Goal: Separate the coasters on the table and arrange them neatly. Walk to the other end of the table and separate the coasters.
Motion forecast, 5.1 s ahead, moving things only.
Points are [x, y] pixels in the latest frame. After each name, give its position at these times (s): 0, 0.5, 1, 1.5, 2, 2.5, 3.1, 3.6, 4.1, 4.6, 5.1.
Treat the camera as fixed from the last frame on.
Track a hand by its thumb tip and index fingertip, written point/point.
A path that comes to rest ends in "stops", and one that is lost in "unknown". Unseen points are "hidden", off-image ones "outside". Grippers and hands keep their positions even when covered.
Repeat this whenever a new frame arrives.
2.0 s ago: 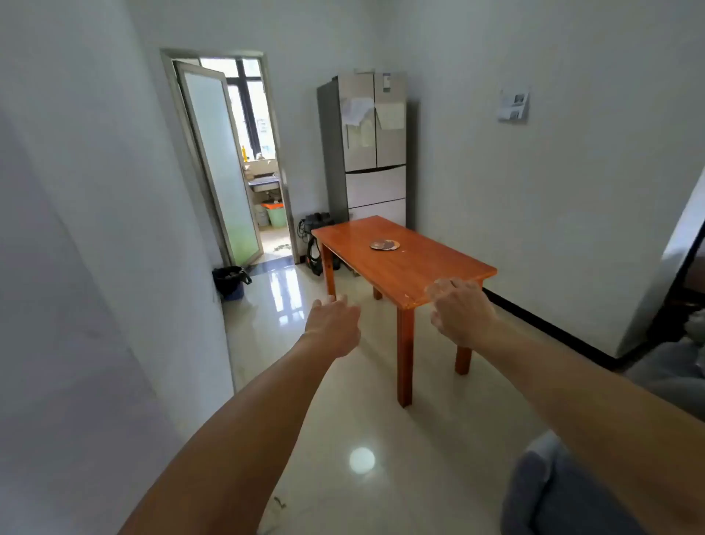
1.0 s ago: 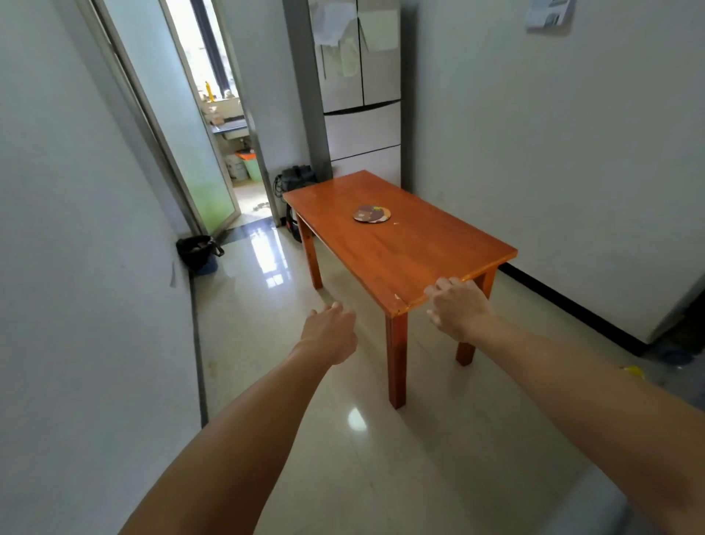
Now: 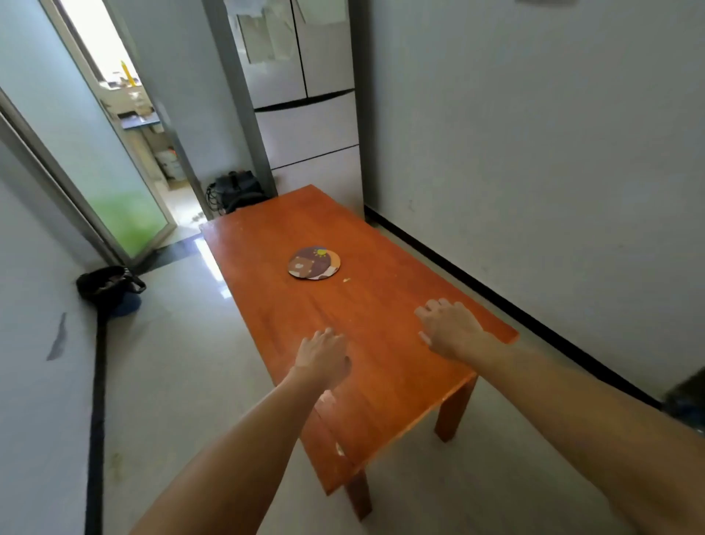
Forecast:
brown bear coaster with sun: [310, 261] [310, 261] [310, 261] [310, 262] [315, 258] [369, 297] [410, 375] stops
left hand: [346, 354]/[345, 344] [335, 325]/[329, 317] [331, 319]/[325, 317] [343, 326]/[324, 320] [344, 326]/[324, 320] [344, 330]/[329, 324] [379, 385]/[363, 379] [383, 384]/[363, 375] [366, 386]/[359, 388] [231, 454]/[223, 465] [70, 494]/[65, 502]
right hand: [417, 329]/[419, 313] [384, 297]/[382, 286] [352, 275]/[352, 270] [315, 263]/[326, 250] [320, 259]/[319, 254] [371, 290]/[364, 287] [413, 359]/[409, 358] [413, 357]/[408, 339] [391, 349]/[390, 341] [255, 383]/[248, 378] [171, 403]/[172, 393]

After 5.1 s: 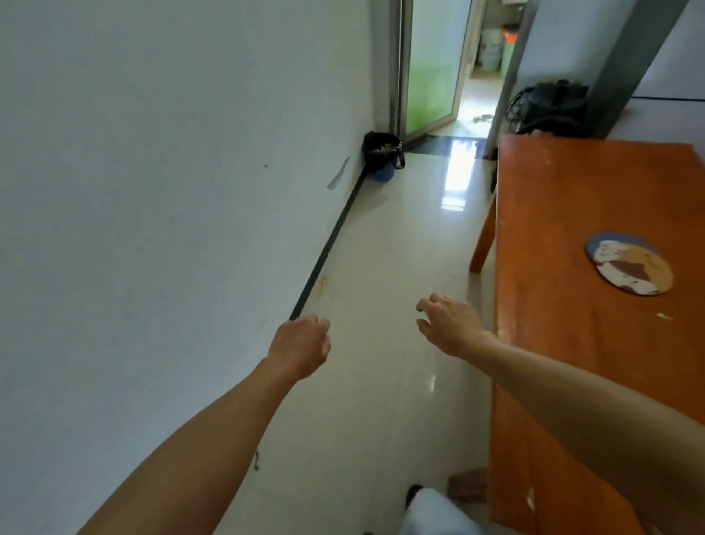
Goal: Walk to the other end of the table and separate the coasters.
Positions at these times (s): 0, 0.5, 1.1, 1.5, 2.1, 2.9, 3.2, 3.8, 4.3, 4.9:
orange Meow cat coaster: [633, 268] [633, 268] [633, 268] [633, 268] [632, 270] [625, 233] [550, 233] [534, 242] [533, 244] [529, 247]
left hand: [329, 331]/[322, 331] [365, 220]/[361, 222] [445, 159]/[444, 161] [509, 171]/[509, 174] [561, 210]/[572, 212] [549, 217]/[567, 215] stops
right hand: [416, 316]/[418, 306] [423, 228]/[428, 225] [502, 186]/[509, 189] [556, 211]/[565, 216] [633, 256]/[667, 270] [648, 238]/[640, 236] [568, 238]/[566, 235] [549, 249]/[547, 251] [553, 251]/[550, 251] [553, 247]/[581, 251]

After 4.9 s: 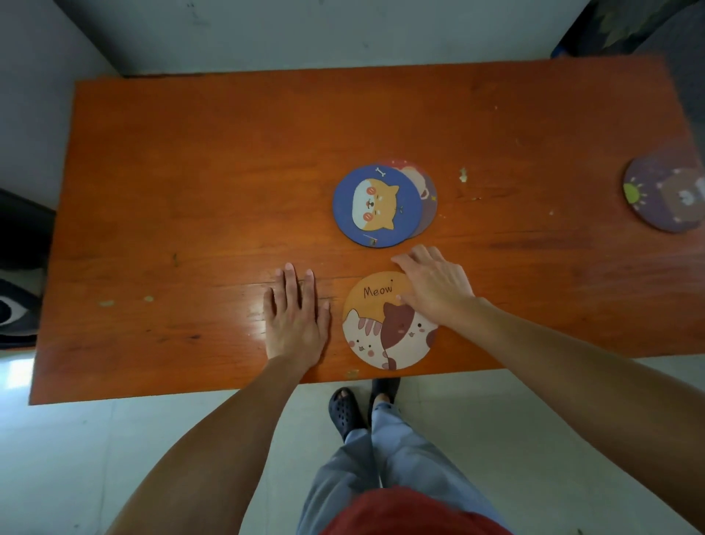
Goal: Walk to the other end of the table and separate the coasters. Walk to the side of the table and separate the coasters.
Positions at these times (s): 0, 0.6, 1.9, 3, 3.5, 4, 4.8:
blue shiba dog coaster: [377, 205] [377, 205] [377, 205] [377, 205] [365, 193] [358, 188] [92, 196]
left hand: [324, 302]/[305, 272] [17, 405]/[23, 406] outside [119, 124]/[128, 122] [185, 170]/[217, 160] [186, 172]/[219, 161] [149, 165]/[178, 160]
right hand: [397, 294]/[396, 257] [54, 314]/[49, 288] outside [213, 206]/[234, 210] [356, 210]/[384, 237] [368, 219]/[368, 231] [120, 231]/[124, 228]

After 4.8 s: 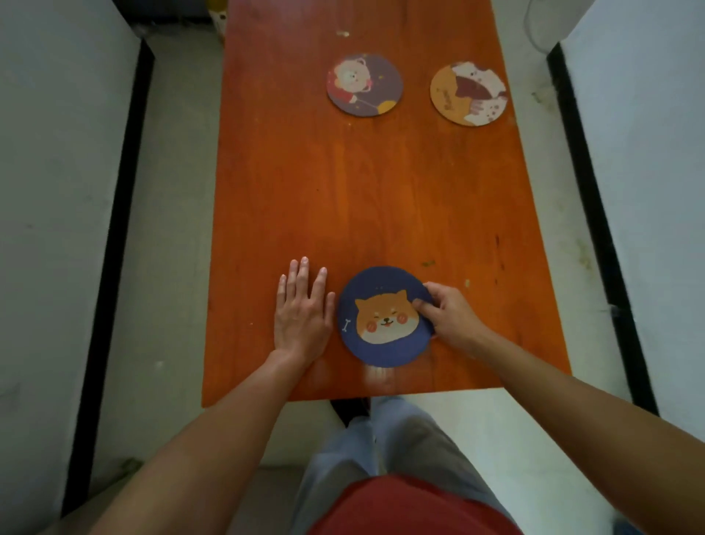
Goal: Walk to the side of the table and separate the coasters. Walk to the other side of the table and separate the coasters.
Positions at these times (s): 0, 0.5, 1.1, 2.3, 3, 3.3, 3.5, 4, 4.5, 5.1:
blue shiba dog coaster: [387, 317] [386, 343] [387, 340] [386, 330] stops
left hand: [329, 294]/[320, 269] [344, 339]/[338, 308] [352, 325]/[346, 294] [25, 218]/[31, 223] outside outside/[76, 6] outside outside [280, 26]/[301, 27] [283, 35]/[308, 29]
right hand: [415, 298]/[407, 302] [416, 329]/[417, 324] [417, 326]/[422, 329] [126, 170]/[130, 149] [115, 98]/[131, 82] [183, 43]/[198, 36] [228, 22]/[246, 18] [288, 44]/[307, 49] [355, 82]/[380, 94] [359, 93]/[360, 96]

